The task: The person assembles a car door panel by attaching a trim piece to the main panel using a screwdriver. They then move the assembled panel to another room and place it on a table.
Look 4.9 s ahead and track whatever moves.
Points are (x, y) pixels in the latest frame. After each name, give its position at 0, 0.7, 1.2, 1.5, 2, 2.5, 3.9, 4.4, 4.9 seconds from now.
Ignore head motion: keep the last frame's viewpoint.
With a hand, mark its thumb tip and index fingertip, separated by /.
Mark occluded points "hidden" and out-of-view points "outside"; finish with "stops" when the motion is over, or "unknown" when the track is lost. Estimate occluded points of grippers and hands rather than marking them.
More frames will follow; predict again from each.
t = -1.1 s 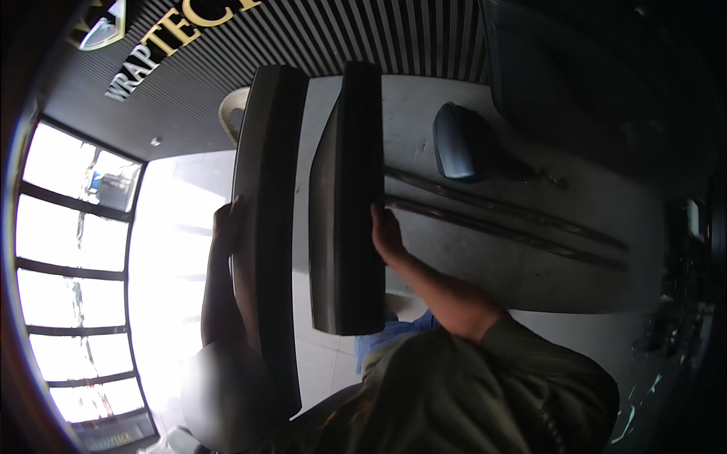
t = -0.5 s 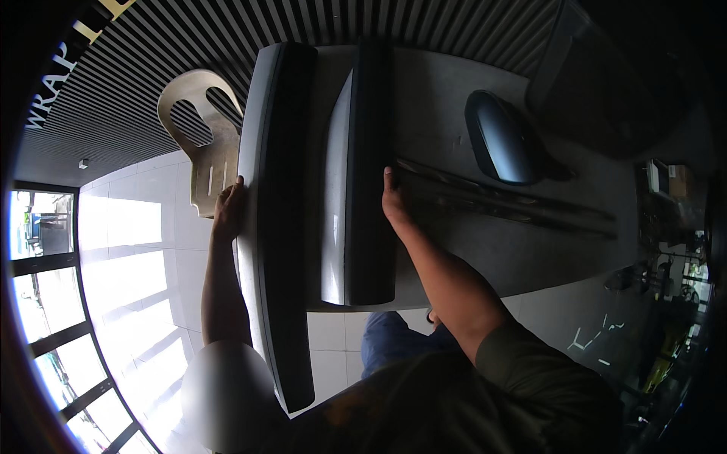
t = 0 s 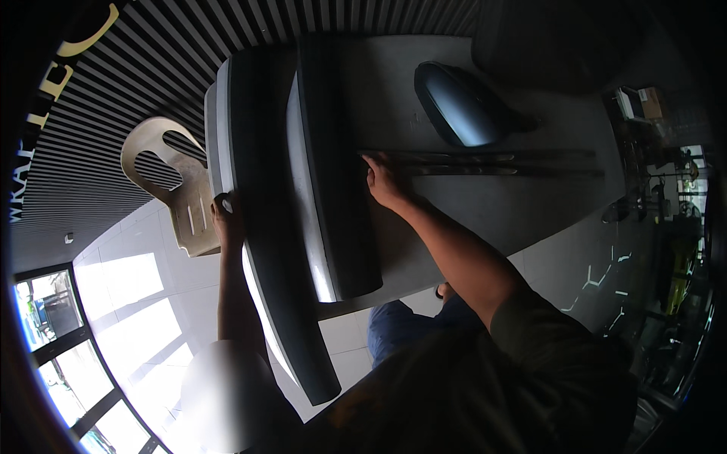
long dark door trim panel: (259, 221) (320, 257) hidden hidden hidden hidden hidden hidden hidden
left hand: (239, 195)/(227, 197) (447, 277)/(437, 265) (591, 247)/(588, 241) (612, 254)/(609, 257) (623, 240)/(621, 237) (626, 233)/(626, 233) (665, 261)/(664, 261) (659, 255)/(659, 254) (668, 275)/(667, 274)
right hand: (368, 175)/(370, 156) (474, 254)/(473, 235) (605, 310)/(602, 307) (541, 367)/(538, 366) (586, 322)/(581, 324) (632, 303)/(630, 306) (655, 298)/(652, 298) (667, 296)/(665, 297) (658, 304)/(657, 304)

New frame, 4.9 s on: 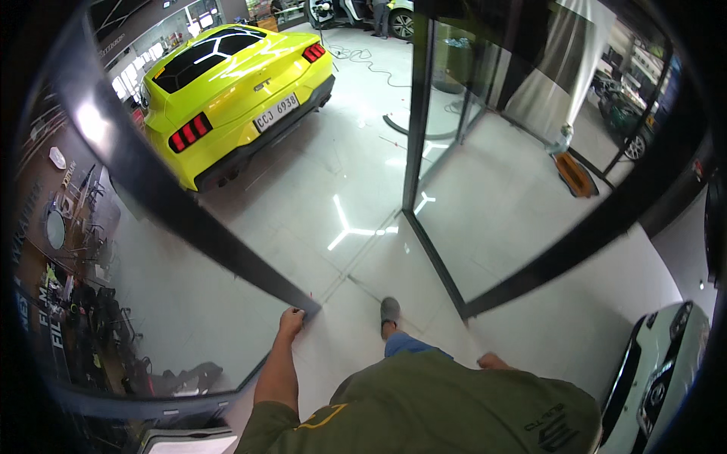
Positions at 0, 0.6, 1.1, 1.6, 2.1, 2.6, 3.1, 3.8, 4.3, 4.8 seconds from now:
curved black wheel arch trim: (438, 137) (438, 137) (438, 137) (438, 137) (438, 137) (423, 125) (416, 60) (324, 97) (292, 124) (329, 268)
left hand: (303, 311)/(302, 314) (291, 268)/(289, 273) (297, 111)/(295, 116) (306, 99)/(307, 101) (312, 83)/(310, 86) (330, 77)/(323, 81) (336, 86)/(332, 88) (378, 106)/(373, 108) (347, 167)/(334, 176) (372, 300)/(359, 307)
right hand: (477, 360)/(478, 360) (379, 154)/(384, 155) (384, 136)/(388, 141) (401, 113)/(403, 119) (415, 135)/(417, 143) (422, 128)/(424, 134) (412, 66)/(416, 67) (317, 86)/(320, 90) (283, 138)/(283, 145) (310, 250)/(305, 265)

